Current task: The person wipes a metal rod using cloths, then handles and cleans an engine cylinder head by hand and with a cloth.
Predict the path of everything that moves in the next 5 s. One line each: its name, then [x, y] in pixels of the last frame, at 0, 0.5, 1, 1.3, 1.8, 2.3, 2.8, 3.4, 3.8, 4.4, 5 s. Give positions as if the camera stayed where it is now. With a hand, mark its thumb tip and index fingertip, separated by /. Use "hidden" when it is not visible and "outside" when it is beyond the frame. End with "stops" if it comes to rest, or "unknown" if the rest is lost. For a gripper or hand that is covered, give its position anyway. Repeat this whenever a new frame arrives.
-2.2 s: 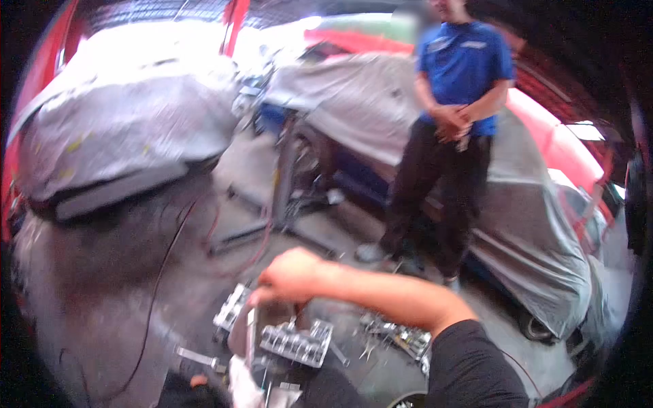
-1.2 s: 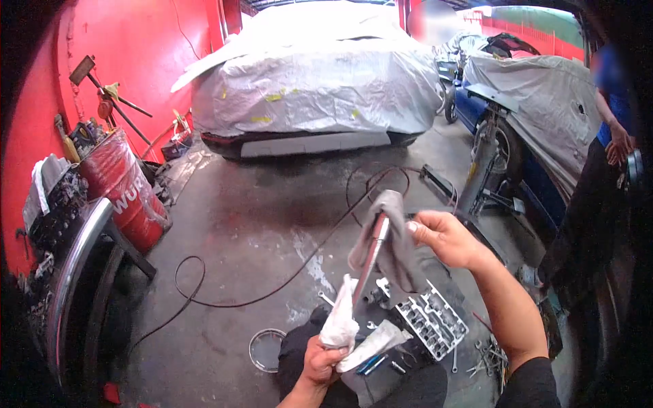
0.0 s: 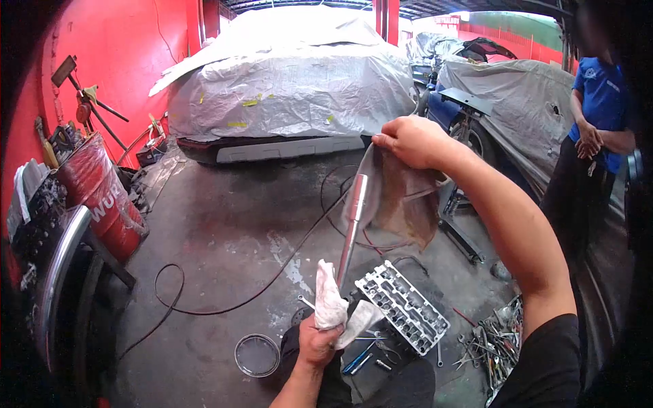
metal rod with socket end: [347, 250] [348, 259] [339, 264] [339, 257] [319, 259] [305, 263] [305, 247] [322, 239] [244, 128] [275, 190] [370, 310]
grey cloth: [400, 194] [361, 242] [356, 226] [333, 216] [345, 173] [291, 205] [345, 208] [366, 208] [395, 255] [336, 293] [422, 259]
white cloth: [334, 306] [340, 309] [334, 309] [335, 303] [318, 297] [312, 305] [313, 310] [329, 307] [305, 250] [294, 276] [346, 356]
left hand: [340, 328]/[341, 312] [345, 328]/[345, 311] [336, 329]/[338, 313] [340, 321]/[341, 304] [326, 321]/[326, 303] [322, 324]/[321, 307] [321, 333]/[321, 314] [336, 326]/[334, 305] [313, 267]/[289, 225] [305, 287]/[297, 261] [345, 368]/[345, 356]
right hand: [375, 138]/[389, 142] [356, 198]/[376, 196] [378, 162]/[373, 183] [372, 181]/[353, 206] [406, 106]/[405, 118] [326, 208]/[318, 200] [354, 156]/[346, 166] [360, 164]/[363, 161] [362, 235]/[358, 229] [359, 298]/[363, 297] [417, 236]/[420, 247]

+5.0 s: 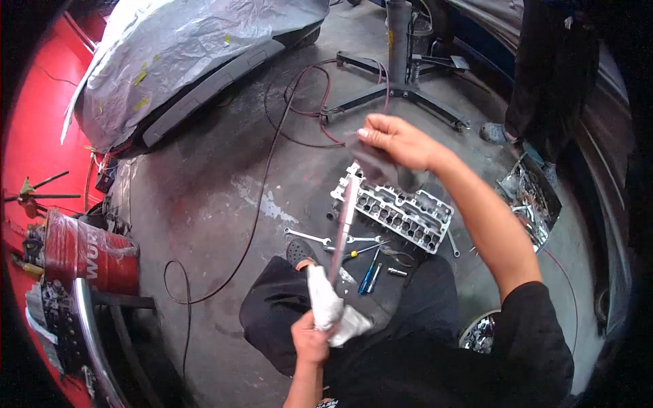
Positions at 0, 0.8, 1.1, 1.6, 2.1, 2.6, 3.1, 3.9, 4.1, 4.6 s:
metal rod with socket end: [341, 243] [369, 237] [352, 240] [162, 231] [185, 266] [190, 237] [307, 215] [337, 242] [336, 234] [343, 198]
grey cloth: [377, 165] [353, 179] [354, 198] [218, 147] [205, 204] [196, 174] [305, 180] [343, 222] [340, 221] [349, 197]
white cloth: [332, 308] [346, 288] [342, 287] [255, 285] [265, 279] [252, 274] [306, 273] [333, 265] [333, 254] [335, 203]
left hand: [335, 322]/[331, 308] [353, 307]/[353, 296] [348, 303]/[344, 291] [262, 303]/[244, 271] [247, 290]/[230, 265] [258, 286]/[233, 256] [314, 287]/[306, 273] [340, 276]/[332, 268] [337, 262]/[329, 254] [339, 209]/[337, 207]
right hand: [357, 137]/[370, 148] [390, 201]/[394, 186] [341, 161]/[344, 157] [337, 225]/[338, 207] [384, 269]/[386, 265] [324, 202]/[329, 196] [298, 133]/[293, 145] [334, 222]/[337, 228] [332, 220]/[331, 225] [341, 197]/[340, 201]

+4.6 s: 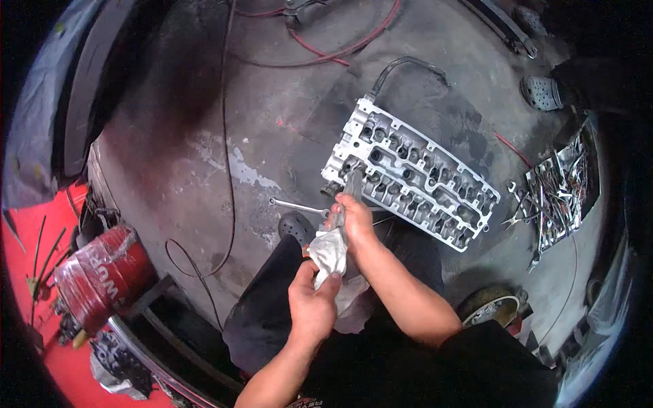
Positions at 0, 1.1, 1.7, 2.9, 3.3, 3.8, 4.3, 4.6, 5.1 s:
metal rod with socket end: [342, 219] [349, 198] [350, 196] [336, 285] hidden hidden hidden hidden hidden
grey cloth: [351, 194] [353, 184] [352, 181] [344, 255] [372, 304] [379, 334] [337, 296] [360, 297] [334, 298]
white cloth: [330, 257] [340, 224] [337, 229] [316, 283] [401, 315] [397, 345] [356, 315] [340, 309] [290, 317]
left hand: [337, 276]/[334, 265] [346, 246]/[342, 240] [341, 259]/[337, 247] [315, 325]/[299, 301] [236, 359]/[215, 350] [249, 317]/[245, 309] [185, 282]/[177, 270] [282, 396]/[266, 390] [250, 356]/[229, 337]
right hand: [339, 196]/[338, 201] [348, 181]/[347, 191] [348, 176]/[343, 182] [334, 229]/[323, 233] [367, 279]/[358, 288] [379, 304]/[369, 309] [355, 262]/[351, 269] [377, 230]/[366, 231] [363, 261]/[356, 269]

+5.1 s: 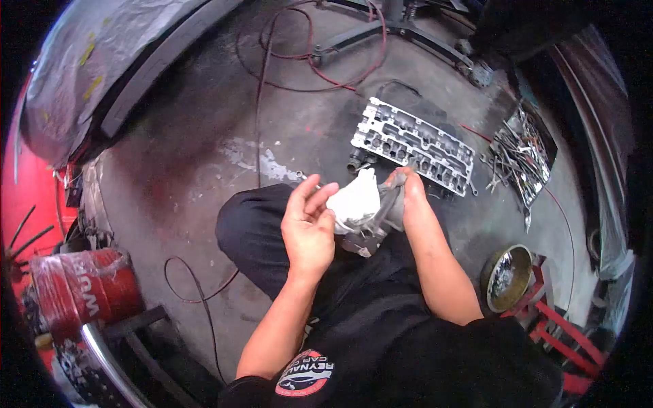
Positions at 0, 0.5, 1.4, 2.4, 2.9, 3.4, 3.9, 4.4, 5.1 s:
metal rod with socket end: hidden [379, 227] [414, 163] [404, 239] [379, 229] [381, 205] [370, 164] [374, 151] [381, 137]
grey cloth: [380, 216] [368, 161] [402, 109] [367, 204] [380, 203] [375, 203] [368, 160] [369, 154] [373, 145]
white cloth: [355, 202] [334, 180] [332, 150] [344, 201] [261, 204] [375, 245] [375, 198] [388, 168] [397, 142]
left hand: [332, 211]/[317, 178] [313, 191]/[304, 159] [291, 161]/[291, 163] [299, 188]/[316, 180] [220, 217]/[252, 181] [373, 240]/[369, 224] [367, 186]/[362, 180] [375, 159]/[372, 157] [389, 140]/[381, 139]
right hand: [397, 167]/[394, 172] [343, 173]/[346, 162] [372, 89]/[373, 80] [337, 180]/[336, 172] [377, 149]/[370, 149] [378, 173]/[376, 176] [363, 151]/[363, 156] [365, 145]/[367, 149] [372, 134]/[375, 139]

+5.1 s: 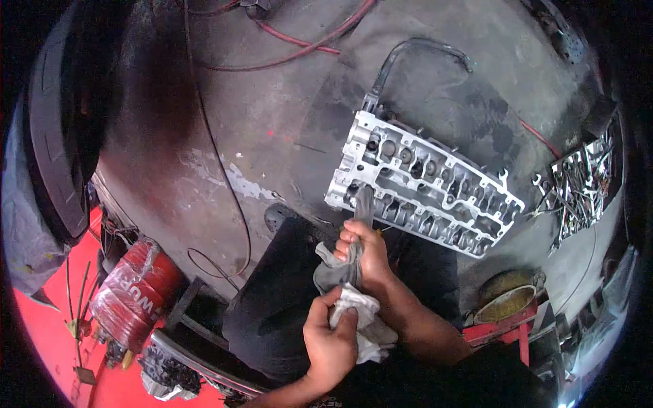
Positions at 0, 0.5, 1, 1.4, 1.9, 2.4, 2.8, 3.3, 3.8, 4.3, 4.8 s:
metal rod with socket end: [355, 255] [355, 244] [358, 236] [354, 244] [353, 241] [356, 255] [350, 249] [330, 285] [328, 296] [338, 271] [347, 260]
grey cloth: [345, 255] [335, 244] [347, 227] [337, 238] [333, 240] [338, 255] [335, 247] [340, 242] [336, 264] [334, 249] [339, 247]
white cloth: [360, 319] [356, 296] [352, 285] [350, 294] [348, 280] [357, 308] [347, 296] [337, 335] [327, 337] [331, 324] [351, 319]
left hand: [350, 311]/[343, 293] [357, 307]/[363, 294] [363, 300]/[370, 283] [361, 312]/[363, 289] [355, 290]/[360, 276] [351, 304]/[359, 294] [343, 305]/[355, 294] [323, 327]/[327, 317] [321, 328]/[320, 318] [324, 314]/[321, 298] [339, 306]/[334, 289]
right hand: [349, 220]/[353, 230] [351, 214]/[352, 221] [351, 211]/[350, 209] [349, 213]/[350, 213] [348, 206]/[351, 210] [351, 211]/[357, 224] [348, 209]/[353, 222] [329, 243]/[331, 244] [327, 253]/[330, 253] [341, 219]/[338, 228] [348, 212]/[347, 220]

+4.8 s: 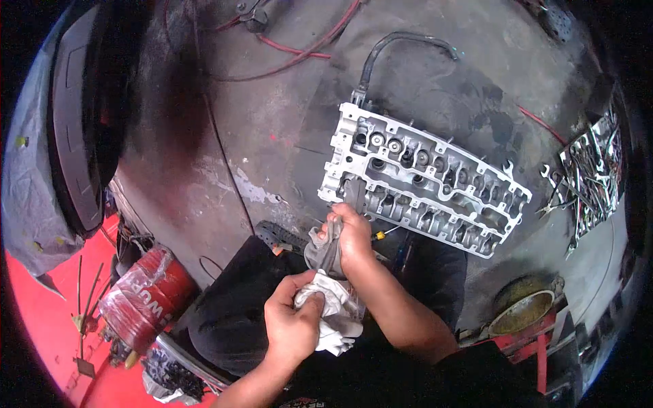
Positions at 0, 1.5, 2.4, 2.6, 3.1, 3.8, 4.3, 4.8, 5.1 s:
metal rod with socket end: [333, 250] [328, 258] [334, 279] [316, 276] [303, 276] [307, 273] [314, 275] [322, 259] [323, 281]
grey cloth: [329, 240] [332, 234] [343, 253] [309, 270] [294, 274] [299, 272] [314, 268] [332, 239] [331, 248]
white cloth: [332, 311] [324, 312] [331, 327] [329, 313] [318, 325] [320, 320] [324, 309] [312, 300] [308, 321]
left hand: [319, 296]/[316, 278] [317, 304]/[315, 285] [323, 317]/[319, 303] [321, 301]/[317, 291] [310, 298]/[309, 285] [310, 297]/[309, 286] [314, 297]/[311, 285] [309, 293]/[305, 280] [306, 316]/[306, 304]
right hand: [337, 204]/[336, 211] [333, 212]/[335, 213] [337, 242]/[338, 246] [339, 244]/[350, 241] [360, 186]/[371, 182] [371, 233]/[376, 230] [358, 217]/[363, 213] [339, 223]/[348, 217] [342, 242]/[348, 238]

